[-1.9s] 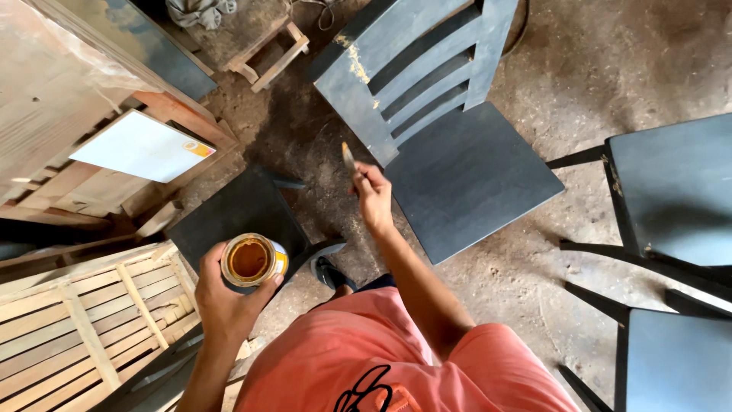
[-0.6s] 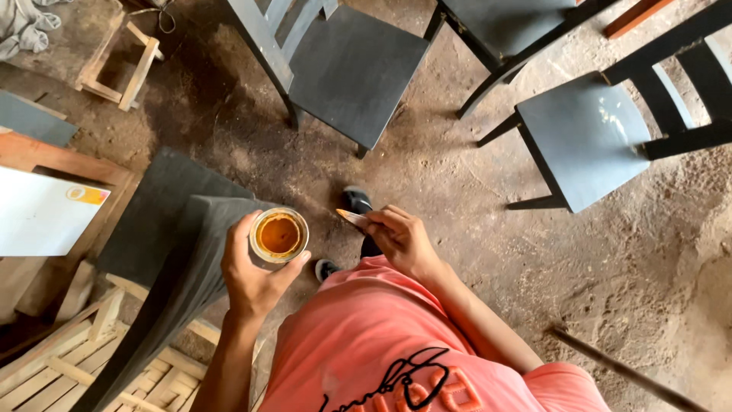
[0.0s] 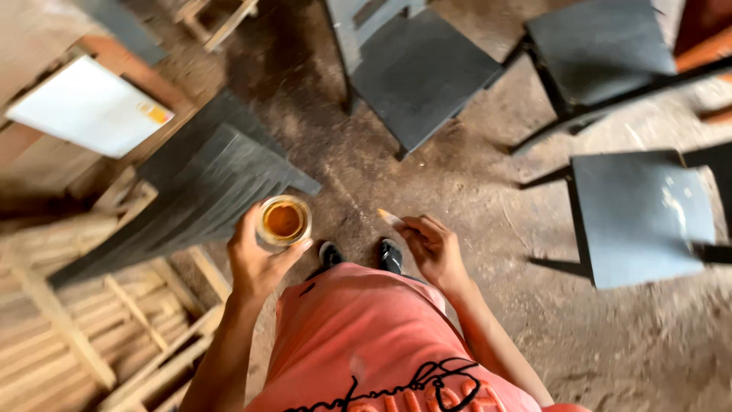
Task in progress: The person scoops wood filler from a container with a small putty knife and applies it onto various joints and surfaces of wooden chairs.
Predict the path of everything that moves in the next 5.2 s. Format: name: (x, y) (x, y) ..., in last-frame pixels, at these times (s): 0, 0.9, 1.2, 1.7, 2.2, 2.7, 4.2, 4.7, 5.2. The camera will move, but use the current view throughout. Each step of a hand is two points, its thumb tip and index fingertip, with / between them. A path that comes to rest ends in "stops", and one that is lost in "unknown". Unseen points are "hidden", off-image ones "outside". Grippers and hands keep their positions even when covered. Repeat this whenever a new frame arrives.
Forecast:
small open can of wood filler: (284, 221) (68, 233) (93, 220) (104, 219) (105, 216) (104, 215) (104, 212) (108, 212) (112, 212)
small putty knife: (392, 220) (297, 227) (212, 219) (197, 178) (198, 175) (198, 171) (204, 162) (207, 168) (219, 161)
left hand: (308, 237)/(270, 198) (110, 242)/(25, 218) (128, 230)/(56, 203) (136, 236)/(68, 197) (137, 234)/(69, 193) (135, 233)/(67, 194) (138, 232)/(67, 191) (140, 231)/(74, 191) (144, 231)/(77, 190)
right hand: (408, 232)/(401, 224) (305, 242)/(303, 229) (227, 233)/(220, 217) (215, 199)/(203, 182) (217, 195)/(205, 181) (216, 190)/(204, 176) (222, 184)/(208, 168) (226, 184)/(215, 169) (236, 178)/(225, 161)

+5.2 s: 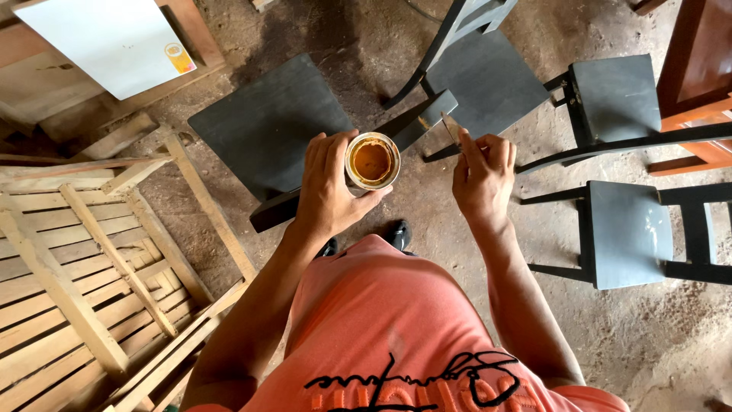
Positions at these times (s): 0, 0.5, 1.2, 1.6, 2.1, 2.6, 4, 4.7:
small open can of wood filler: (372, 161) (372, 161) (372, 158) (371, 159) (372, 159) (371, 158) (373, 159) (443, 177)
small putty knife: (452, 129) (444, 126) (438, 130) (436, 129) (435, 125) (435, 136) (433, 178) (474, 185)
left hand: (389, 187)/(353, 131) (389, 186)/(353, 128) (388, 185)/(353, 128) (387, 185)/(352, 129) (387, 186)/(352, 128) (388, 184)/(351, 127) (390, 177)/(357, 128) (432, 196)/(454, 147)
right hand: (468, 148)/(463, 130) (460, 153)/(456, 131) (457, 157)/(450, 136) (452, 149)/(444, 132) (455, 144)/(446, 128) (452, 161)/(443, 146) (450, 195)/(441, 180) (484, 208)/(483, 179)

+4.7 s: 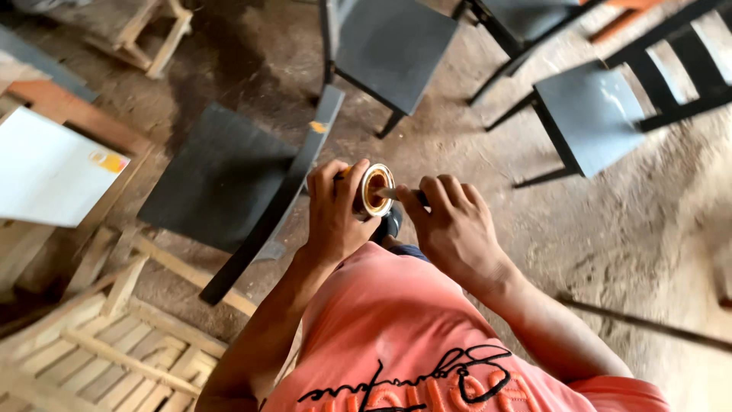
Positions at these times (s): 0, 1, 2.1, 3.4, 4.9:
small open can of wood filler: (374, 190) (422, 177) (386, 244) (401, 269) (334, 216)
small putty knife: (393, 193) (474, 189) (431, 217) (405, 246) (329, 204)
left hand: (377, 208)/(365, 162) (433, 203)/(428, 149) (410, 267)/(382, 225) (403, 292)/(395, 251) (258, 201)/(233, 197)
right hand: (413, 210)/(399, 184) (481, 207)/(498, 191) (448, 242)/(444, 225) (400, 299)/(413, 243) (329, 219)/(340, 199)

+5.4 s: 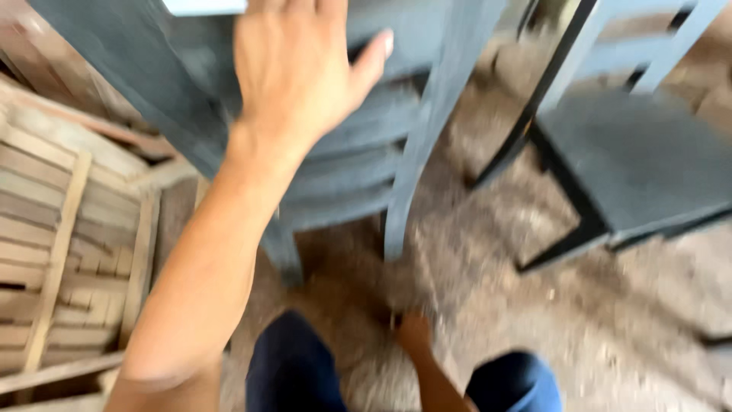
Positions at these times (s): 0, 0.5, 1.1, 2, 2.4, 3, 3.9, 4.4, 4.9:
small open can of wood filler: (398, 322) (402, 354) stops
small putty knife: (446, 224) (460, 180) outside outside outside outside outside (418, 153) (437, 247)
left hand: (380, 48)/(322, 3) (380, 22)/outside (381, 17)/(303, 5) (380, 16)/(298, 6) (377, 13)/(298, 5) (380, 13)/(298, 6) (384, 23)/(305, 10) (361, 58)/(306, 20) (403, 302)/(389, 262)
right hand: (392, 328)/(413, 311) (461, 202)/(451, 198) outside outside outside outside outside (437, 175)/(432, 161) (448, 258)/(444, 250)

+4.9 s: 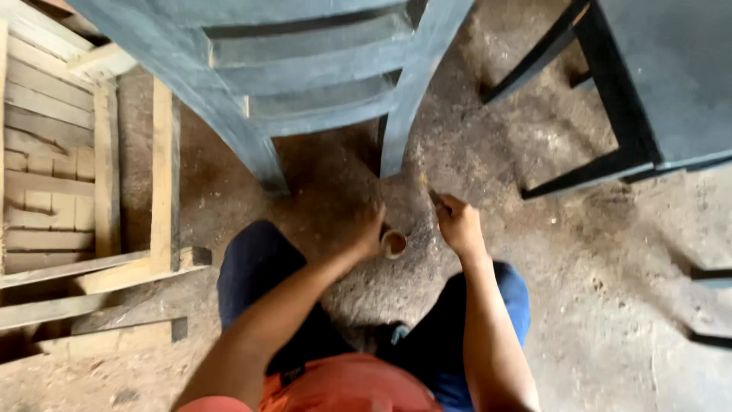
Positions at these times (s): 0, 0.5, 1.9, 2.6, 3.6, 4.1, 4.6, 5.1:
small open can of wood filler: (393, 244) (391, 241) (372, 200) (383, 235) (370, 264) stops
small putty knife: (432, 193) (428, 207) (388, 210) (411, 197) (413, 141) outside outside outside
left hand: (387, 244)/(378, 202) (391, 255)/(386, 226) (369, 216)/(365, 186) (381, 240)/(382, 220) outside outside outside outside
right hand: (442, 205)/(439, 197) (438, 224)/(434, 214) (400, 213)/(397, 210) (426, 202)/(424, 197) (427, 160)/(431, 149) outside outside outside

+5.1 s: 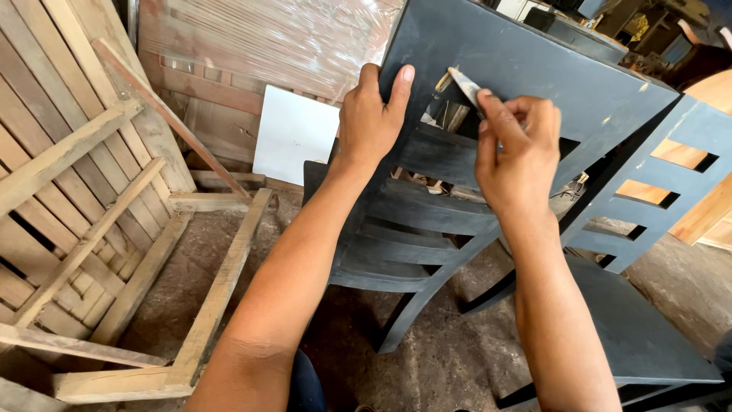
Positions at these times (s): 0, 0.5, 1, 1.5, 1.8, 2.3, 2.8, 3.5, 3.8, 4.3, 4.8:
small putty knife: (470, 89) (480, 79) (461, 97) (499, 41) (470, 84) (540, 79) (555, 174) (542, 218) (542, 226) (555, 230) (579, 178)
left hand: (409, 72)/(387, 82) (410, 74)/(386, 84) (410, 74)/(388, 85) (411, 74)/(389, 85) (411, 75)/(389, 85) (406, 76)/(387, 85) (408, 76)/(394, 84) (416, 77)/(397, 80) (519, 167)/(501, 152) (531, 156)/(500, 156) (524, 155)/(490, 156)
right hand: (486, 127)/(477, 102) (499, 118)/(491, 92) (493, 120)/(485, 93) (517, 89)/(516, 56) (499, 113)/(494, 85) (537, 123)/(541, 95) (548, 197)/(554, 176) (537, 237)/(542, 221) (540, 244)/(543, 228) (561, 253)/(566, 235) (598, 209)/(587, 183)

